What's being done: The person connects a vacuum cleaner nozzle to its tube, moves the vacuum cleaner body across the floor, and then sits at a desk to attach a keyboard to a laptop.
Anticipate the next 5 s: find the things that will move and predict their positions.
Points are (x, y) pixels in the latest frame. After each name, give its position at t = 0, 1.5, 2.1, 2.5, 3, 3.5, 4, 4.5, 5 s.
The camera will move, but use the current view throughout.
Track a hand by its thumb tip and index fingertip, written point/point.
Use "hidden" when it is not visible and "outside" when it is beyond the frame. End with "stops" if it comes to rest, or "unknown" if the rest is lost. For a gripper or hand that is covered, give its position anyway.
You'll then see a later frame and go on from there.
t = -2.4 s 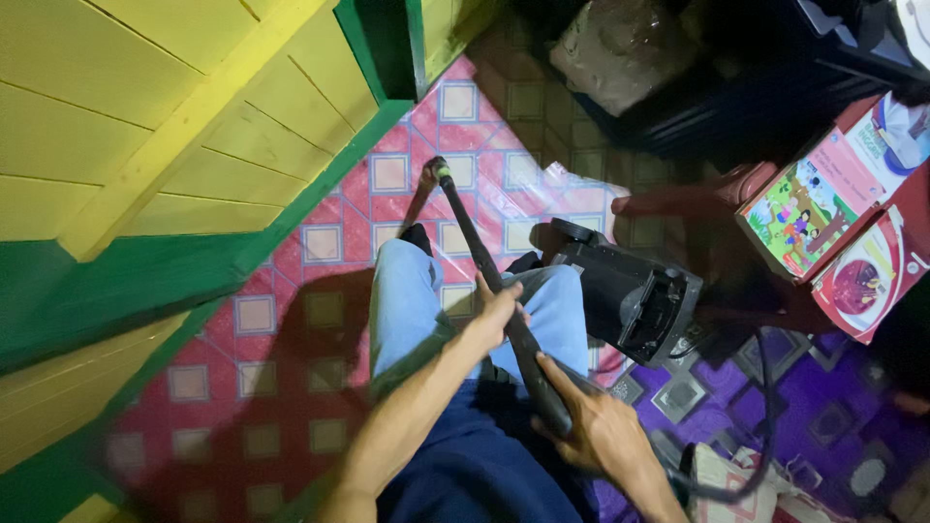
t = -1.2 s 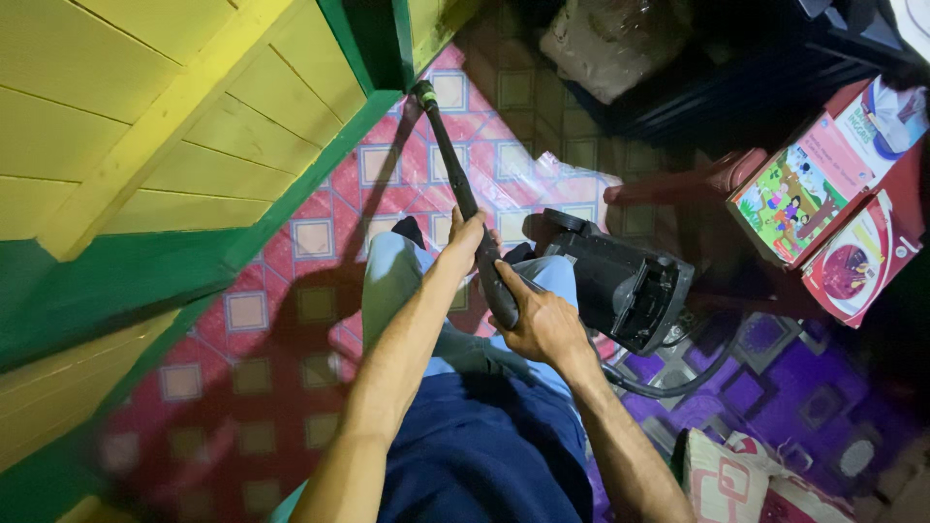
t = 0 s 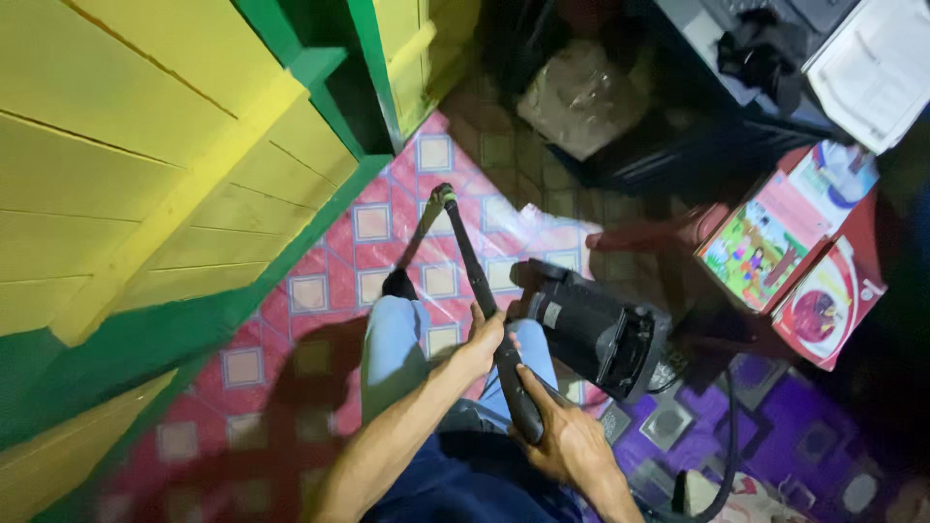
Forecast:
black vacuum tube with green-ringed nozzle: (488, 309) (485, 240) (488, 234) (525, 288) (529, 332) (475, 279) (449, 256) (441, 243) (441, 240)
left hand: (503, 308)/(479, 300) (509, 266)/(499, 262) (507, 260)/(499, 258) (550, 311)/(533, 302) (564, 355)/(534, 340) (506, 299)/(491, 290) (474, 281)/(446, 271) (468, 269)/(450, 259) (470, 270)/(446, 259)
right hand: (512, 433)/(523, 359) (510, 344)/(520, 286) (512, 337)/(523, 279) (559, 404)/(569, 337) (581, 459)/(581, 385) (511, 388)/(513, 326) (470, 361)/(475, 298) (459, 348)/(468, 287) (460, 346)/(468, 284)

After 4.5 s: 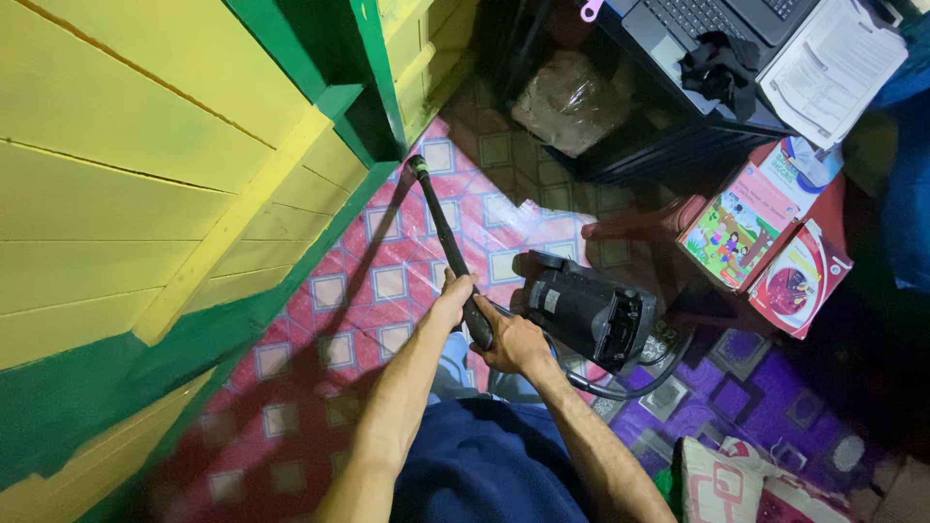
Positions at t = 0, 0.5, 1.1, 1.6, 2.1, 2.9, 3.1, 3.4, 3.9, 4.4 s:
black vacuum tube with green-ringed nozzle: (452, 253) (452, 251) (454, 251) (462, 258) (493, 308) (512, 340) (499, 343) (463, 316) (450, 291) (479, 332)
left hand: (476, 275)/(459, 266) (478, 276)/(455, 266) (483, 277)/(457, 268) (491, 283)/(461, 273) (514, 309)/(480, 301) (529, 337)/(494, 332) (518, 339)/(484, 334) (487, 314)/(455, 307) (464, 281)/(437, 277) (500, 322)/(466, 317)
right hand: (474, 349)/(480, 293) (475, 347)/(480, 291) (479, 348)/(484, 293) (489, 357)/(493, 300) (541, 417)/(537, 356) (570, 453)/(559, 390) (553, 458)/(543, 394) (519, 426)/(511, 368) (496, 389)/(485, 337) (540, 442)/(526, 380)

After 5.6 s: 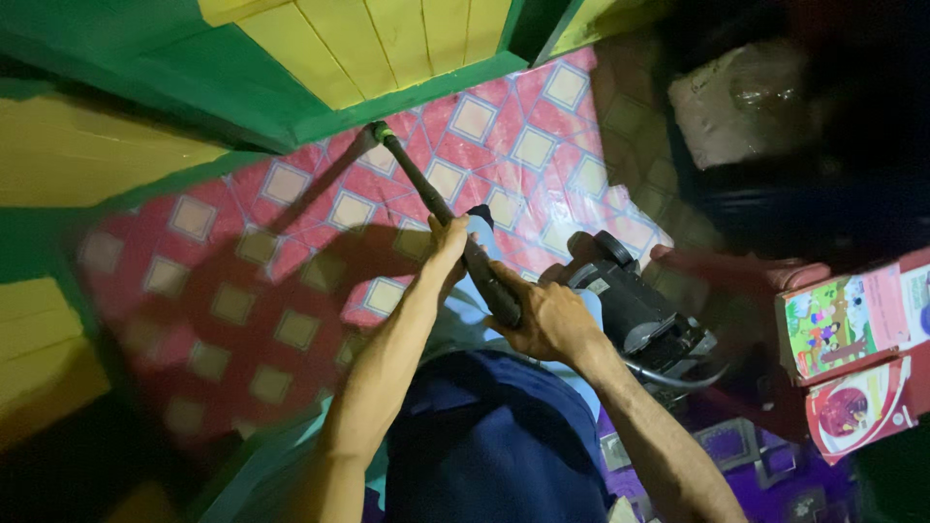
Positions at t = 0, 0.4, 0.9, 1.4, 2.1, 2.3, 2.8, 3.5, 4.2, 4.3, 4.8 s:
black vacuum tube with green-ringed nozzle: (445, 221) (512, 223) (560, 234) (566, 204) (572, 253) (584, 292) (584, 275) (610, 193) (602, 274) (600, 304) (603, 307)
left hand: (465, 215)/(452, 214) (526, 219)/(501, 209) (568, 237)/(538, 220) (570, 215)/(552, 197) (574, 264)/(559, 249) (588, 301)/(556, 276) (588, 290)/(555, 264) (600, 224)/(600, 237) (592, 280)/(587, 285) (591, 305)/(580, 301) (594, 311)/(585, 307)
right hand: (490, 326)/(497, 261) (539, 331)/(556, 271) (575, 345)/(602, 286) (585, 319)/(604, 257) (578, 375)/(607, 320) (585, 424)/(618, 358) (576, 402)/(613, 348) (592, 302)/(626, 251) (596, 400)/(634, 345) (599, 439)/(636, 377) (607, 442)/(645, 384)

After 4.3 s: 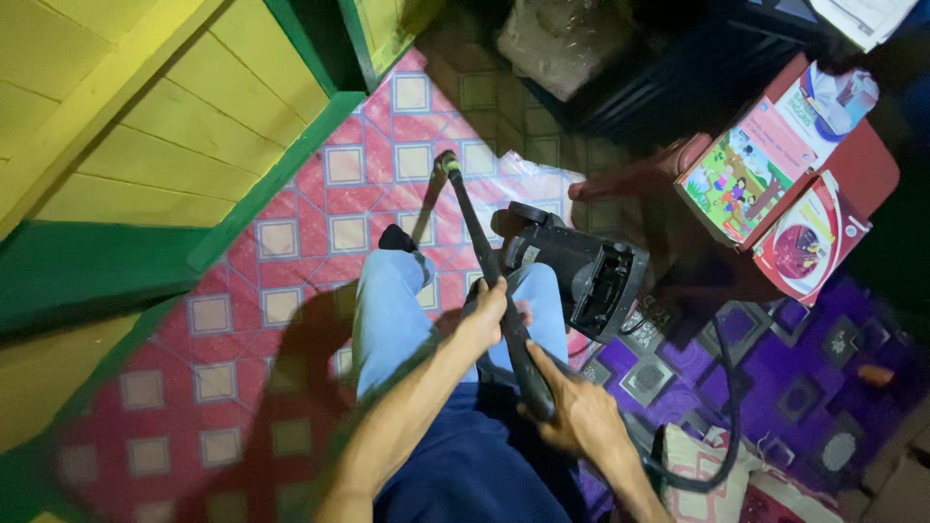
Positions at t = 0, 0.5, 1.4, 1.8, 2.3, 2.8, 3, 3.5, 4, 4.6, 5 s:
black vacuum tube with green-ringed nozzle: (494, 279) (500, 280) (475, 184) (468, 161) (512, 229) (524, 261) (523, 251) (483, 201) (444, 140) (430, 114) (426, 134)
left hand: (502, 278)/(496, 278) (509, 281)/(504, 281) (489, 199)/(501, 215) (485, 180)/(494, 196) (539, 243)/(519, 240) (559, 286)/(509, 275) (554, 275)/(507, 269) (516, 231)/(474, 220) (467, 176)/(445, 171) (450, 149)/(432, 148) (458, 172)/(432, 168)
right hand: (523, 411)/(533, 336) (530, 411)/(547, 337) (494, 275)/(508, 213) (491, 252)/(501, 189) (542, 328)/(554, 265) (566, 376)/(580, 308) (562, 358)/(577, 290) (510, 306)/(528, 242) (453, 229)/(474, 172) (440, 202)/(458, 143) (441, 223)/(457, 163)

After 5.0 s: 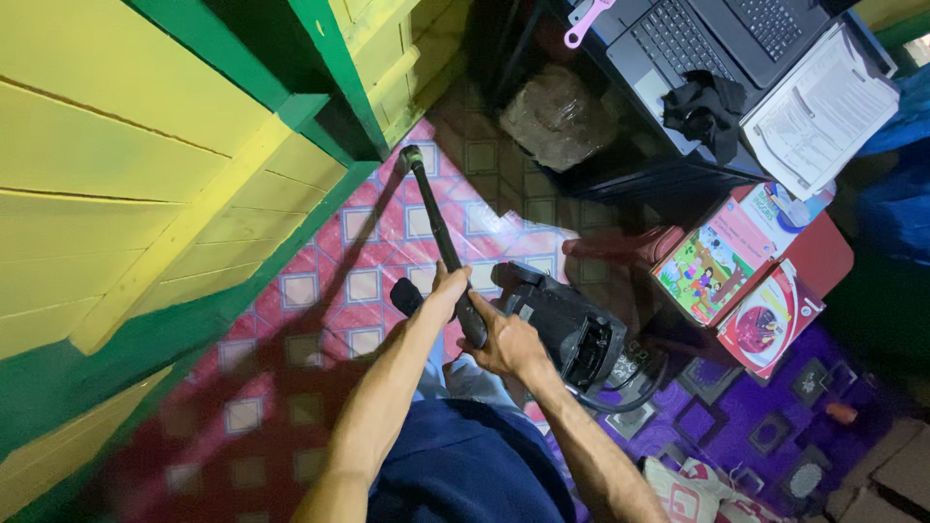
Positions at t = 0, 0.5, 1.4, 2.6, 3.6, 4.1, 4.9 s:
black vacuum tube with green-ringed nozzle: (445, 245) (402, 290) (436, 278) (505, 341) (473, 275) (511, 366) (484, 298)
left hand: (469, 267)/(444, 256) (432, 307)/(405, 304) (463, 291)/(432, 282) (532, 363)/(492, 343) (491, 295)/(487, 292) (538, 383)/(520, 370) (511, 323)/(497, 311)
right hand: (460, 346)/(473, 289) (437, 389)/(439, 333) (455, 383)/(465, 326) (529, 464)/(547, 400) (489, 376)/(501, 318) (544, 488)/(554, 422) (513, 409)/(525, 350)

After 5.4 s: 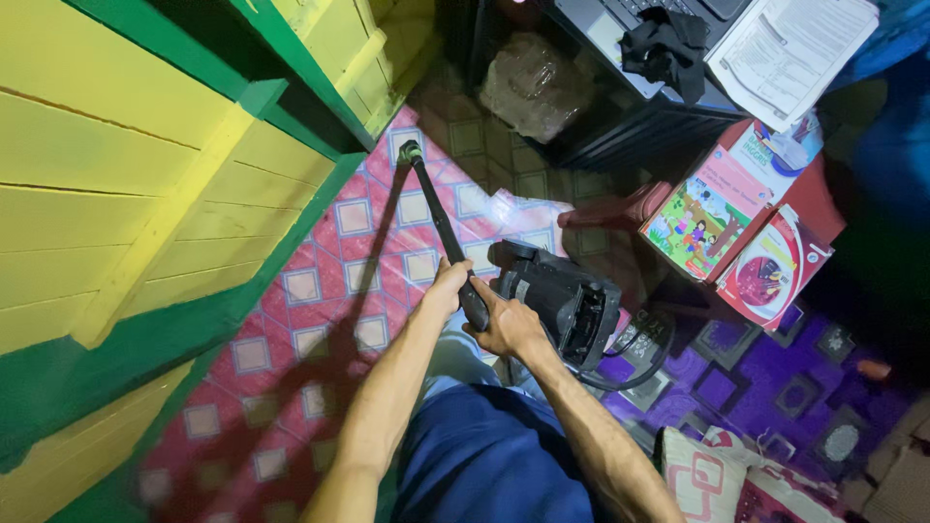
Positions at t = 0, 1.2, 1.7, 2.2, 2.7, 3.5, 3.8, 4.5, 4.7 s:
black vacuum tube with green-ringed nozzle: (446, 235) (589, 296) (588, 276) (580, 257) (589, 254) (589, 269) (567, 272) (519, 265) (515, 262)
black vacuum cleaner body: (555, 302) (555, 302) (549, 315) (539, 309) (535, 318) (521, 313) (492, 307) (410, 279) (400, 284)
left hand: (471, 259)/(463, 257) (596, 314)/(576, 305) (579, 330)/(572, 328) (602, 337)/(585, 333) (614, 350)/(592, 341) (575, 342)/(546, 321) (534, 338)/(513, 313) (438, 318)/(414, 290) (422, 323)/(401, 294)
right hand: (465, 332)/(475, 276) (661, 404)/(662, 347) (660, 371)/(652, 318) (656, 359)/(653, 309) (663, 356)/(659, 307) (655, 363)/(655, 319) (629, 369)/(631, 326) (567, 368)/(579, 320) (565, 367)/(579, 320)

